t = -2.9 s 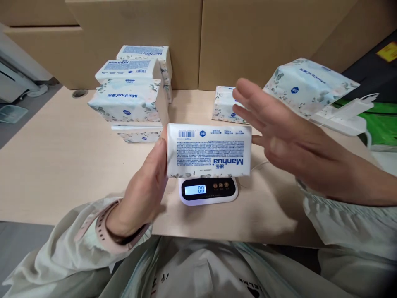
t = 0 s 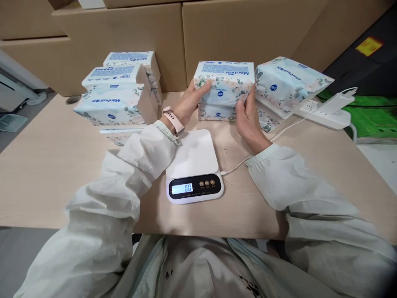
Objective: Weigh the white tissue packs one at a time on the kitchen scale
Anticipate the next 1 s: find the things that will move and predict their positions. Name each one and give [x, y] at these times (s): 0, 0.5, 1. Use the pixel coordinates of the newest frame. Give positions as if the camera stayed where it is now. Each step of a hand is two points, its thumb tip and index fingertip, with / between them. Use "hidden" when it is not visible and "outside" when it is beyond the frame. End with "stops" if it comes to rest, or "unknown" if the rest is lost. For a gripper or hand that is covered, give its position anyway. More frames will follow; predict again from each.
white floral tissue pack: [224, 82] [209, 80] [209, 80]
left hand: [205, 83]/[210, 75] [148, 123]/[158, 98] [66, 119]/[89, 94]
right hand: [236, 103]/[245, 78] [219, 104]/[210, 91] [143, 105]/[133, 87]

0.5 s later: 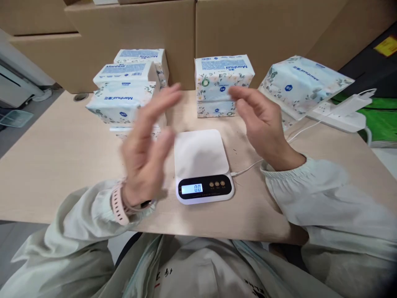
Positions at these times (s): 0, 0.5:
left hand: [169, 121]/[181, 95] [81, 116]/[104, 90]
right hand: [236, 103]/[226, 90] [158, 103]/[147, 85]

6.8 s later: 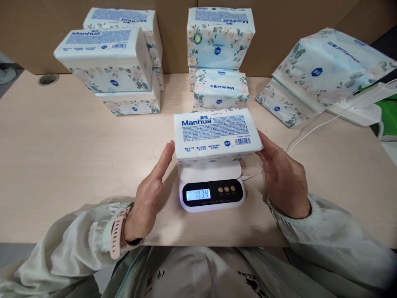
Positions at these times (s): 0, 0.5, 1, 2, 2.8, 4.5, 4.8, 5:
white floral tissue pack: [105, 60] [105, 60] [105, 60] [105, 60] [105, 60] [92, 39] [206, 139] [210, 141]
left hand: [156, 178]/[169, 144] [153, 176]/[171, 143] [154, 177]/[170, 144] [151, 171]/[171, 142] [153, 169]/[171, 140] unknown
right hand: [274, 147]/[258, 131] [272, 150]/[257, 132] [280, 150]/[258, 134] [270, 157]/[259, 135] [271, 156]/[257, 135] unknown

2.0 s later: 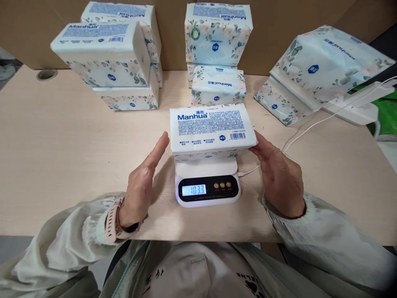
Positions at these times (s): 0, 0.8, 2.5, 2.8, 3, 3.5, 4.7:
white floral tissue pack: [104, 54] [104, 54] [90, 30] [204, 132] [207, 137] [275, 112] [275, 112]

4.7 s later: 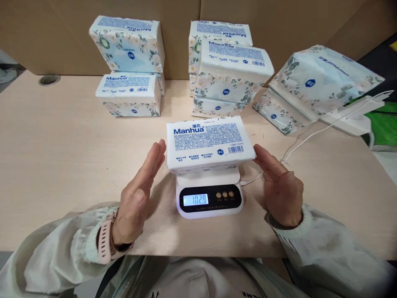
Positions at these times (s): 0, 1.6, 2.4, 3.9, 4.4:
white floral tissue pack: [129, 95] [129, 95] [123, 98] [212, 141] [212, 141]
left hand: [142, 188]/[157, 145] [231, 119]/[232, 114] [49, 109]/[118, 96] [137, 176]/[173, 143] [131, 176]/[171, 143]
right hand: [284, 171]/[255, 150] [306, 134]/[332, 116] [170, 105]/[160, 99] [281, 169]/[264, 148] [277, 171]/[263, 148]

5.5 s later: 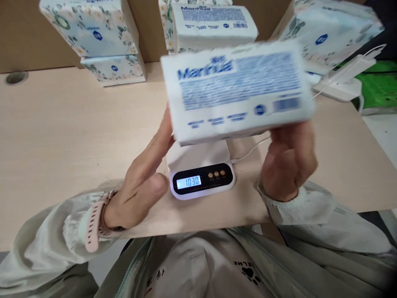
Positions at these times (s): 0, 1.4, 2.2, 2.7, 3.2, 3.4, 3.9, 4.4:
white floral tissue pack: [237, 93] [290, 65] stops
white floral tissue pack: [92, 26] [79, 17] [37, 92] [197, 121] stops
right hand: [300, 144]/[317, 90] [121, 5]/[127, 19] [42, 96]/[111, 81] [245, 144]/[217, 131] [269, 147]/[249, 115] [286, 140]/[255, 119] [278, 142]/[256, 128] [277, 146]/[252, 136]

